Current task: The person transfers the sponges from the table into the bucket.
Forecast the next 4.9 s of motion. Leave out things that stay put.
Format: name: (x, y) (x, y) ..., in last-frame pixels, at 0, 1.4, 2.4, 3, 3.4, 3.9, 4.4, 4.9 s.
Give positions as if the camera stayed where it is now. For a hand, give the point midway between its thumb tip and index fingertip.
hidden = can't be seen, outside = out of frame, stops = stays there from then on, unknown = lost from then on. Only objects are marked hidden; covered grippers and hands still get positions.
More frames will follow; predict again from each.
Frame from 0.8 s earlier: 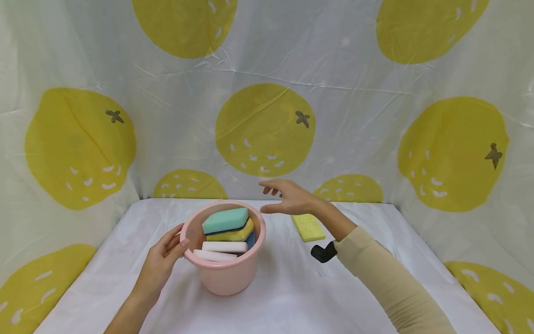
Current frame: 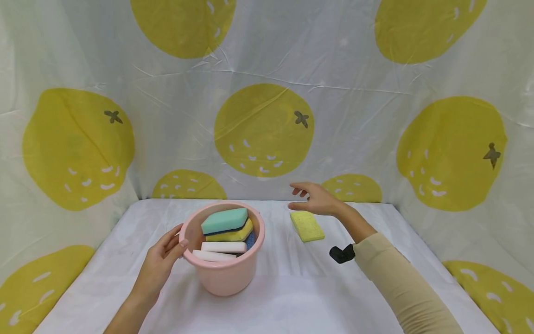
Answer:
yellow cellulose sponge: (307, 225) (307, 225) (306, 226) (306, 224) (306, 217) (302, 210) (290, 201) (264, 204)
right hand: (294, 196) (314, 222) (318, 228) (317, 225) (317, 218) (313, 210) (300, 202) (273, 204)

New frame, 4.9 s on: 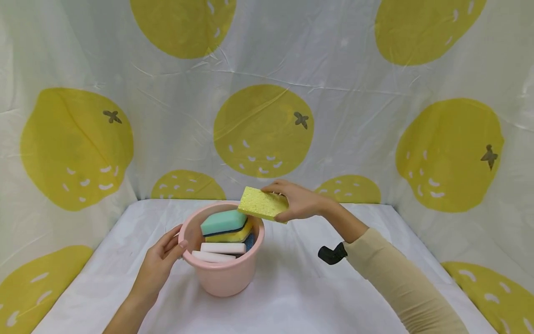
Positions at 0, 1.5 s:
yellow cellulose sponge: (264, 205) (218, 232)
right hand: (272, 205) (226, 226)

